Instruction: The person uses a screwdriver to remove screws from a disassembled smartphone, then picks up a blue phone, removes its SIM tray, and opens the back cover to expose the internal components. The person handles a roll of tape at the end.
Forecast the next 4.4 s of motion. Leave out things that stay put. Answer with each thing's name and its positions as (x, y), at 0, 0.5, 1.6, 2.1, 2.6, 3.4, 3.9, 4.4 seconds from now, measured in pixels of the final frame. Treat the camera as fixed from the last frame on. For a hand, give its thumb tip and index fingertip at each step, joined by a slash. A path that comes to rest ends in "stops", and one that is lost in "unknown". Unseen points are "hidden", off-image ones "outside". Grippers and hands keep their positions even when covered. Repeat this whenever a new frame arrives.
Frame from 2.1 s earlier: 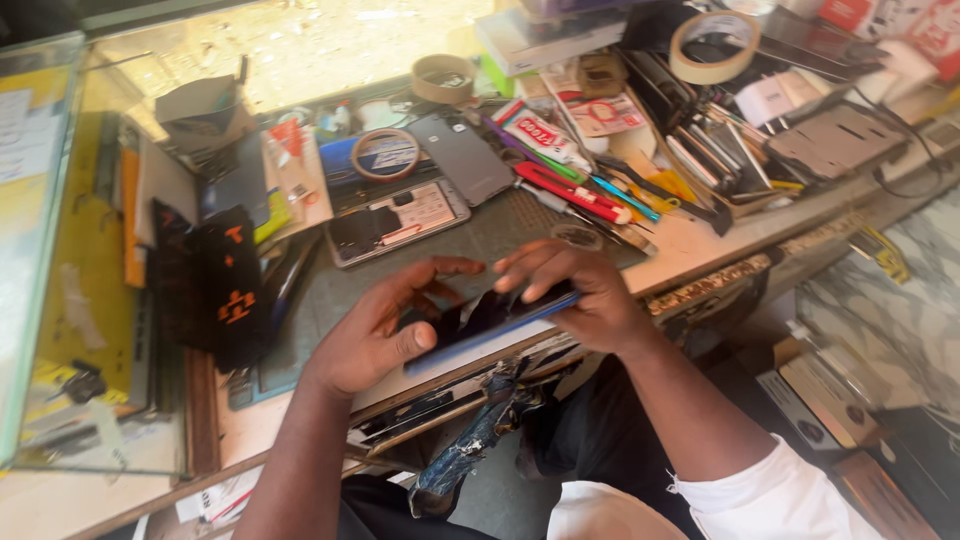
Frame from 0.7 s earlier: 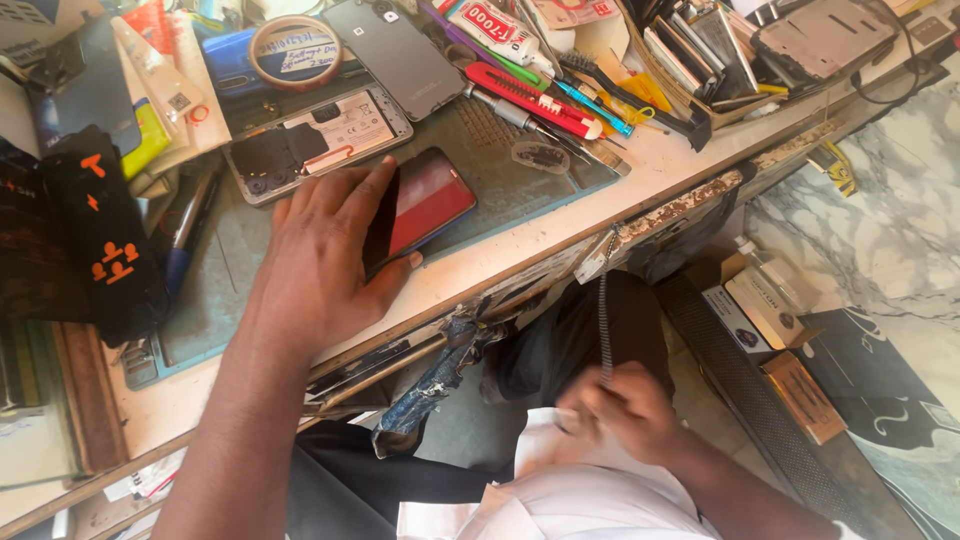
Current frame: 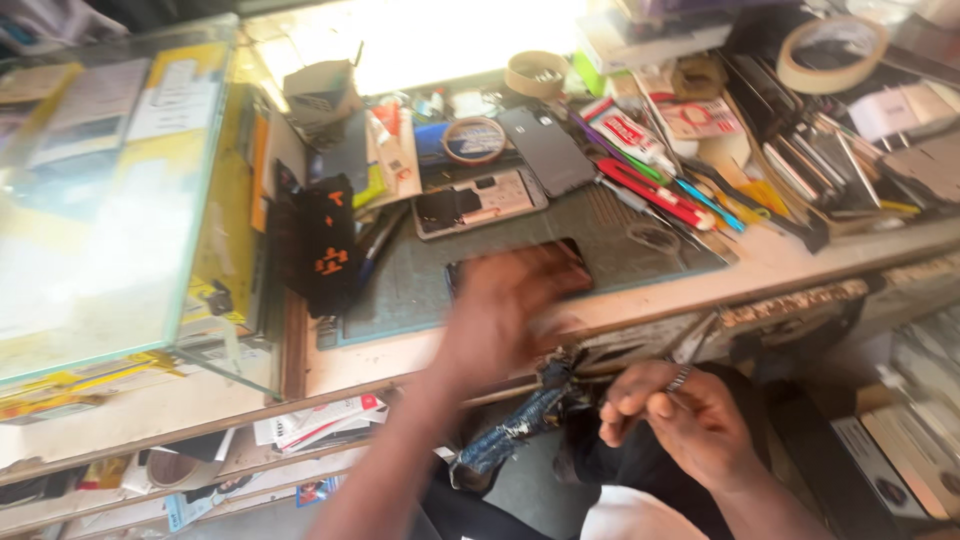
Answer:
blue smartphone: (521, 273) (521, 272) (521, 272) (517, 275) (534, 344) (522, 317) (518, 255) (511, 258)
SIM ejector pin on a cord: (677, 381) (645, 403) (699, 332) (645, 307) (627, 328) (611, 322) (634, 303) (587, 291)
left hand: (578, 328)/(585, 270) (640, 398)/(636, 418) (551, 322)/(544, 272) (535, 318)/(514, 219) (564, 358)/(544, 297) (537, 302)/(524, 271) (535, 238)/(516, 218) (526, 245)/(510, 219)
right hand: (664, 402)/(630, 410) (597, 400)/(562, 377) (710, 350)/(700, 338) (649, 328)/(645, 294) (647, 346)/(647, 334) (628, 347)/(622, 327) (624, 313)/(639, 298) (607, 306)/(608, 291)

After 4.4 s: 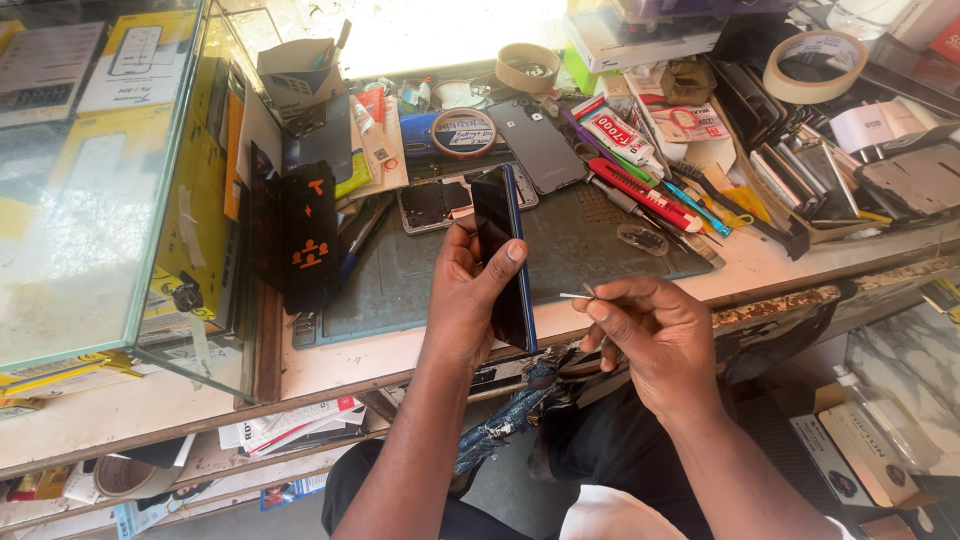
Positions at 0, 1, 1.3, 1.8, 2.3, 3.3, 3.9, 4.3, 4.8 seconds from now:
blue smartphone: (504, 258) (505, 260) (507, 260) (507, 258) (508, 256) (502, 252) (482, 247) stops
SIM ejector pin on a cord: (581, 294) (552, 306) (550, 302) (547, 299) (551, 298) hidden hidden hidden hidden
left hand: (521, 245)/(502, 217) (529, 251)/(498, 222) (531, 251)/(500, 221) (532, 249)/(499, 219) (537, 250)/(495, 220) (540, 258)/(461, 211) (522, 247)/(438, 212) stops
right hand: (600, 309)/(602, 294) (566, 314)/(570, 295) (566, 312)/(572, 294) (554, 315)/(560, 304) (558, 315)/(566, 301) (568, 307)/(562, 301) (564, 284)/(569, 278) (559, 281)/(556, 274) (574, 272)/(572, 272)

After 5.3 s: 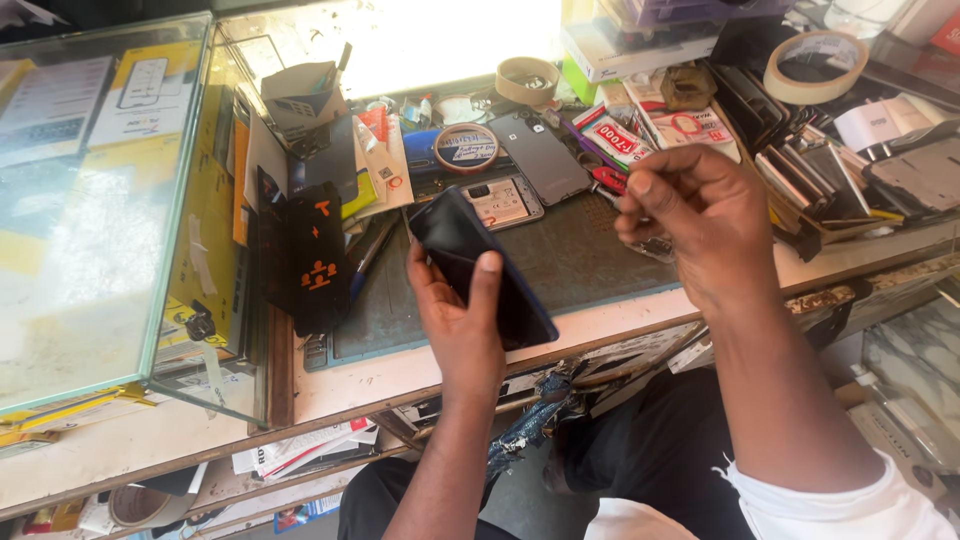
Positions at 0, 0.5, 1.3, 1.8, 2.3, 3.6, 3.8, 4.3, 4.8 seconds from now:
blue smartphone: (480, 270) (472, 281) (476, 279) (480, 272) (479, 276) (499, 273) (497, 271) (520, 278) (533, 262)
small black SIM tray: (575, 261) (577, 235) (592, 238) stops
thin metal pry tool: (654, 245) (656, 242) (657, 240) (628, 243) (587, 316) (582, 328) (576, 318) (588, 274) (603, 218)
left hand: (491, 258)/(433, 226) (451, 259)/(435, 226) (455, 262)/(436, 229) (487, 262)/(438, 226) (504, 272)/(435, 234) (547, 275)/(473, 240) (536, 269)/(475, 242) (552, 273)/(497, 243) (590, 276)/(499, 220)
right hand: (641, 180)/(639, 173) (587, 229)/(587, 221) (643, 254)/(651, 238) (632, 258)/(632, 241) (574, 333)/(575, 315) (574, 328)/(573, 309) (574, 317)/(570, 300) (565, 244)/(568, 236) (596, 241)/(598, 216)

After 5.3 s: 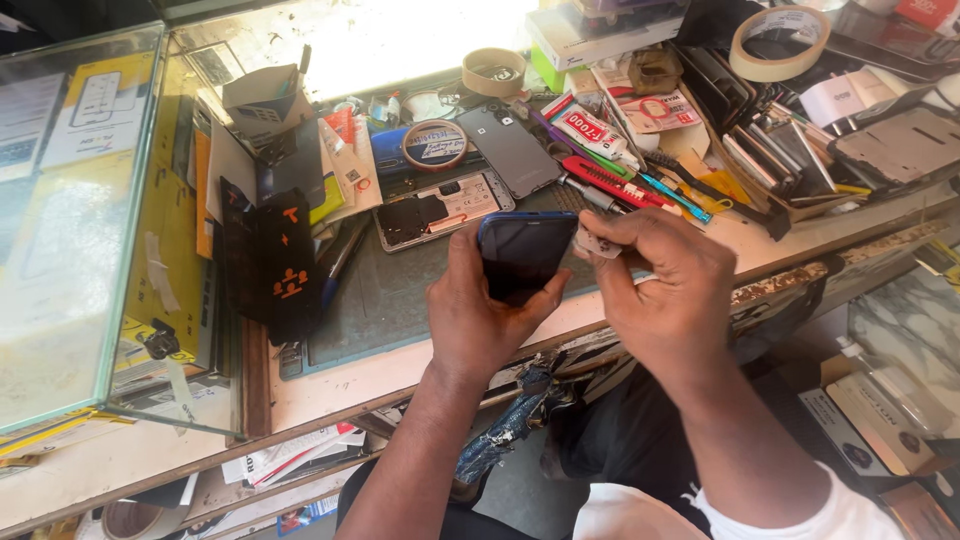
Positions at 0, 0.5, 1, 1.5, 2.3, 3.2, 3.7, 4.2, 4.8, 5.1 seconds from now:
blue smartphone: (525, 255) (520, 253) (541, 260) (540, 271) (593, 267) (536, 265) (538, 269) (513, 270) (509, 274) (494, 283)
thin metal pry tool: (595, 241) (577, 225) (594, 243) (533, 257) (584, 246) (578, 251) (561, 258) (568, 253) (556, 271) (516, 283)
left hand: (563, 275)/(491, 220) (565, 276)/(492, 223) (576, 283)/(504, 221) (582, 294)/(518, 220) (609, 294)/(563, 228) (528, 291)/(518, 251) (527, 292)/(523, 251) (519, 294)/(490, 275) (511, 293)/(496, 275) (505, 301)/(496, 267)
right hand: (600, 239)/(589, 215) (593, 224)/(573, 203) (606, 248)/(583, 215) (576, 267)/(535, 228) (619, 244)/(584, 223) (589, 249)/(582, 236) (597, 255)/(569, 239) (590, 251)/(574, 237) (578, 252)/(556, 248) (538, 276)/(515, 264)

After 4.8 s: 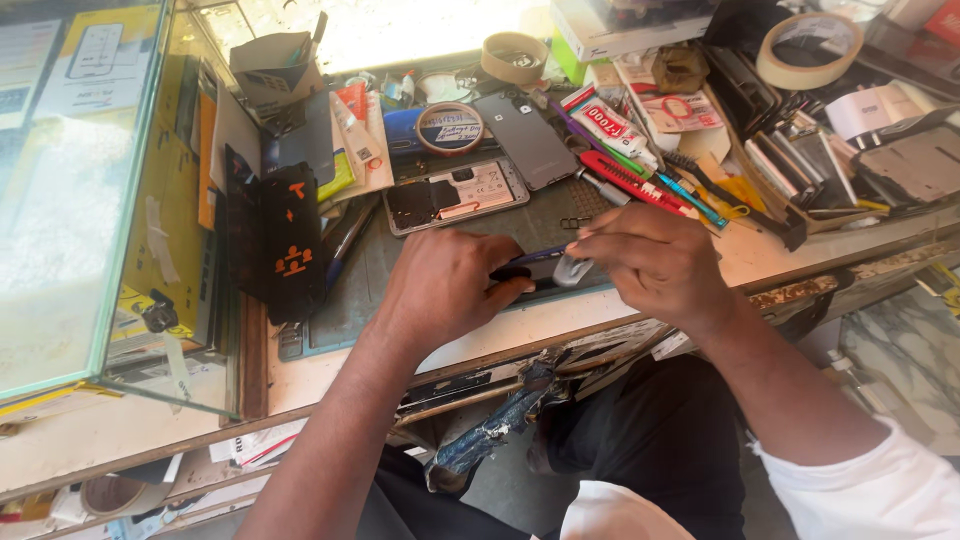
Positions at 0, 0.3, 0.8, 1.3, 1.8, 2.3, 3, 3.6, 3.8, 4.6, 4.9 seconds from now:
blue smartphone: (522, 268) (506, 276) (484, 277) (463, 287) (455, 279) (521, 243) (542, 242) (519, 220) (464, 227) (473, 235) (481, 240)
thin metal pry tool: (571, 268) (528, 279) (507, 287) (444, 294) (445, 291) (558, 201) (583, 211) (597, 167) (626, 202) (653, 224) (653, 224)
left hand: (523, 288)/(508, 268) (516, 295)/(509, 260) (494, 291)/(496, 260) (487, 297)/(489, 262) (481, 288)/(474, 260) (543, 241)/(527, 200) (574, 247)/(560, 179) (574, 226)/(483, 163) (513, 212)/(423, 173) (469, 229)/(432, 180) (484, 244)/(437, 193)
right hand: (594, 250)/(574, 245) (553, 273)/(531, 258) (546, 276)/(517, 263) (478, 293)/(461, 278) (484, 285)/(464, 268) (557, 206)/(557, 189) (592, 205)/(576, 184) (606, 170)/(607, 150) (625, 219)/(624, 185) (546, 279)/(530, 259) (556, 279)/(547, 248)

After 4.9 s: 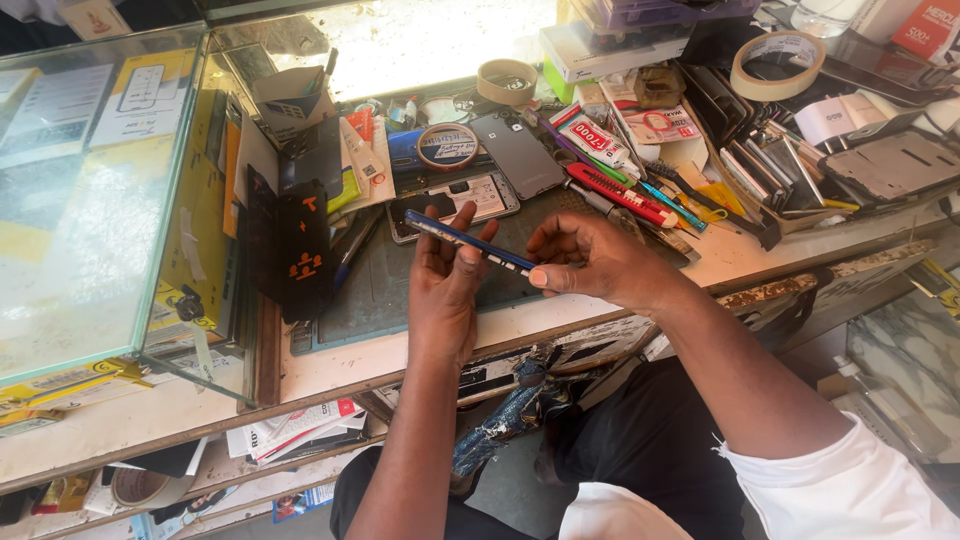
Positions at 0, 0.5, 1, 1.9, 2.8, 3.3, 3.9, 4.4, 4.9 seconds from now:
blue smartphone: (473, 246) (488, 264) (482, 270) stops
blue phone back cover: (473, 241) (488, 253) (481, 262) (480, 260) (472, 229) (467, 215) stops
left hand: (471, 248)/(434, 205) (479, 287)/(433, 224) (468, 310)/(418, 238) (465, 300)/(417, 240) (412, 216)/(401, 264) (412, 239)/(409, 244) (412, 242)/(417, 255) stops
right hand: (540, 279)/(534, 253) (542, 290)/(542, 240) (534, 295)/(523, 228) (534, 282)/(529, 236) (544, 173)/(514, 212) (553, 182)/(517, 205) (545, 191)/(540, 196) (547, 199)/(543, 208) (538, 207)/(552, 185)

